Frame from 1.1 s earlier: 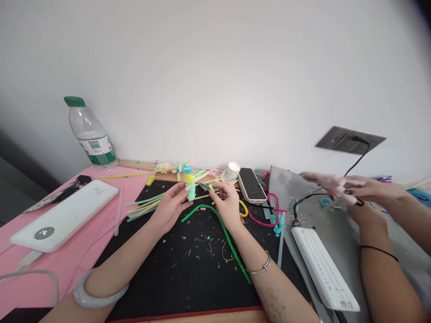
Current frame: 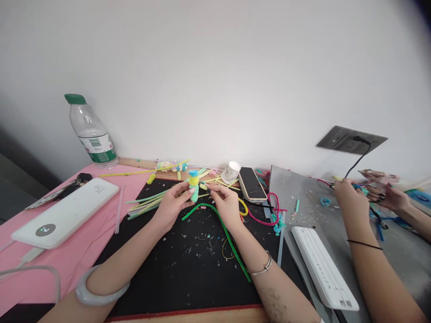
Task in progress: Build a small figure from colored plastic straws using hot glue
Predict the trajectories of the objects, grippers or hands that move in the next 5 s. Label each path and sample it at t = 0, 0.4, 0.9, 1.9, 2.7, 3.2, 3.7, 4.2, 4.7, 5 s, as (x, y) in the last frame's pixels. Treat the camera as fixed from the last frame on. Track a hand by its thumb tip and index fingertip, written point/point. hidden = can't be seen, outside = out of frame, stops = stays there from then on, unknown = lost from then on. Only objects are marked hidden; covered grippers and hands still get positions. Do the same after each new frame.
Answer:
small yellow, blue and green figure: (194, 184) (195, 186) (196, 187) (197, 188) (196, 189) (198, 190) stops
left hand: (196, 189)/(194, 184) (197, 190)/(196, 184) (198, 192)/(197, 187) (199, 194)/(193, 194) (199, 193)/(194, 193) (200, 195)/(196, 195) (201, 197)/(194, 197) (199, 194)/(198, 193) stops
right hand: (212, 191)/(206, 187) (208, 193)/(203, 189) (207, 194)/(206, 190) (210, 190)/(209, 182) (207, 192)/(208, 201) (208, 195)/(208, 203) (206, 196)/(208, 205) (207, 195)/(209, 204) (207, 196)/(205, 200) (207, 197)/(206, 202)

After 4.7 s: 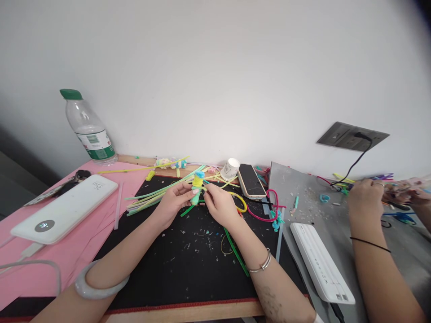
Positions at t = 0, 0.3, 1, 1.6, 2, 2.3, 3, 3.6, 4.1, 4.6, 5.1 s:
small yellow, blue and green figure: (197, 187) (198, 187) (198, 187) (198, 187) (187, 178) (187, 178) (188, 178) stops
left hand: (199, 191)/(196, 190) (199, 191)/(196, 191) (199, 192)/(195, 192) (199, 191)/(195, 191) (188, 182)/(185, 181) (188, 182)/(185, 181) (189, 182)/(186, 181) (189, 184)/(187, 183) stops
right hand: (206, 193)/(204, 197) (206, 193)/(205, 198) (207, 192)/(204, 198) (206, 194)/(202, 197) (210, 187)/(209, 184) (208, 188)/(212, 185) (213, 182)/(220, 193) (212, 187)/(215, 194) (209, 189)/(213, 196) (212, 192)/(210, 195) (212, 193)/(207, 190)

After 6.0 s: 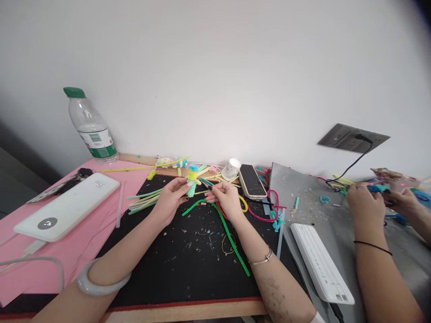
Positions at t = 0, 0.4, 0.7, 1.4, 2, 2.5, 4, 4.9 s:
left hand: (192, 184)/(190, 184) (192, 184)/(190, 183) (192, 183)/(190, 183) (192, 184)/(190, 183) (192, 184)/(190, 183) (192, 184)/(190, 183) (194, 185)/(193, 184) (183, 178)/(181, 173)
right hand: (209, 187)/(213, 190) (216, 182)/(218, 190) (212, 192)/(214, 184) (213, 195)/(208, 188) (208, 192)/(210, 193) (212, 187)/(215, 193) (211, 190)/(211, 190) (205, 193)/(200, 192)

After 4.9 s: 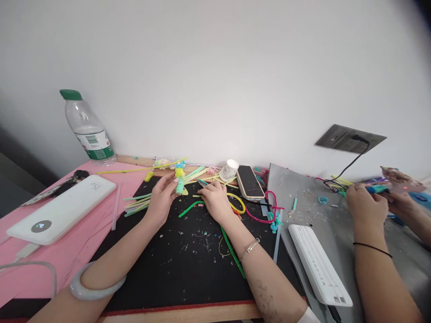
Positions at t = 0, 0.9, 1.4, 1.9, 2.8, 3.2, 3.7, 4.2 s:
small yellow, blue and green figure: (180, 179) (201, 198) (195, 202) stops
long pale yellow straw: (219, 182) (239, 159) (187, 191) (198, 197) (208, 192) (213, 189) (210, 183) (195, 190)
left hand: (179, 179)/(178, 174) (200, 199)/(200, 192) (182, 178)/(183, 180) (193, 185)/(191, 191) (193, 188)/(189, 200) (196, 189)/(193, 198) (205, 209)/(195, 216) (206, 220)/(196, 228)
right hand: (202, 195)/(197, 194) (251, 164)/(252, 164) (214, 192)/(208, 191) (203, 192)/(201, 196) (200, 195)/(201, 195) (201, 193)/(205, 202) (203, 193)/(212, 205) (197, 203)/(207, 214)

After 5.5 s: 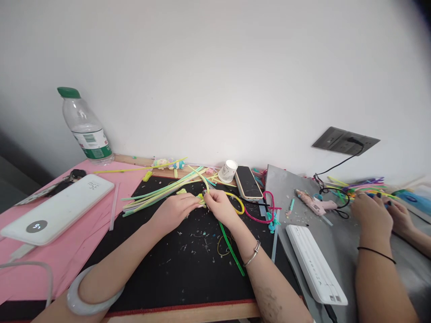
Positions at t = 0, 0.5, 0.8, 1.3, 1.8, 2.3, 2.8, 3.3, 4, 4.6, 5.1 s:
long pale yellow straw: (203, 180) (208, 181) (218, 183) (220, 187) (219, 189) (213, 189) (214, 188) (213, 188) (212, 188) (216, 184) (194, 192)
left hand: (199, 202)/(202, 206) (198, 204)/(197, 213) (197, 202)/(199, 207) (198, 194)/(198, 194) (195, 188)/(195, 196) (192, 187)/(191, 190) (189, 192)/(190, 196) (194, 187)/(193, 189) (191, 185)/(191, 191) (201, 200)/(194, 210) (206, 218)/(198, 225)
right hand: (204, 194)/(211, 204) (205, 193)/(212, 205) (205, 196)/(213, 205) (202, 192)/(205, 203) (201, 191)/(200, 204) (212, 185)/(212, 199) (216, 185)/(217, 197) (212, 185)/(211, 197) (209, 187)/(209, 198) (205, 190)/(211, 206) (194, 204)/(200, 221)

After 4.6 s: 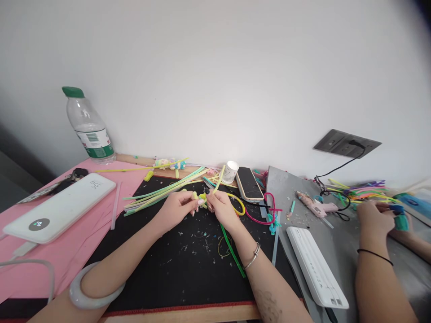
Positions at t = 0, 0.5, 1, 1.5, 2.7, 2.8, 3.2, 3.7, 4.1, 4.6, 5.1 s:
long pale yellow straw: (218, 185) (196, 192) (216, 184) (218, 184) (215, 189) (215, 189) (212, 187) (217, 184) (215, 184) (191, 172) (190, 174)
scissors with red and yellow handles: (235, 204) (235, 204) (235, 204) (235, 204) (235, 204) (235, 204) (235, 204) (235, 204) (235, 204) (225, 200) (224, 197)
left hand: (202, 201)/(196, 211) (207, 219)/(199, 226) (199, 201)/(204, 206) (197, 200)/(202, 205) (198, 195)/(198, 200) (199, 196)/(198, 203) (203, 203)/(202, 211) (201, 201)/(203, 206) (201, 199)/(203, 204) (188, 185)/(187, 188) (188, 186)/(187, 187)
right hand: (206, 191)/(212, 207) (195, 204)/(201, 221) (206, 191)/(214, 206) (205, 193)/(212, 206) (204, 194)/(207, 207) (205, 194)/(207, 207) (206, 192)/(211, 204) (208, 190)/(211, 203) (205, 193)/(207, 205) (226, 197)/(226, 193) (229, 204)/(231, 200)

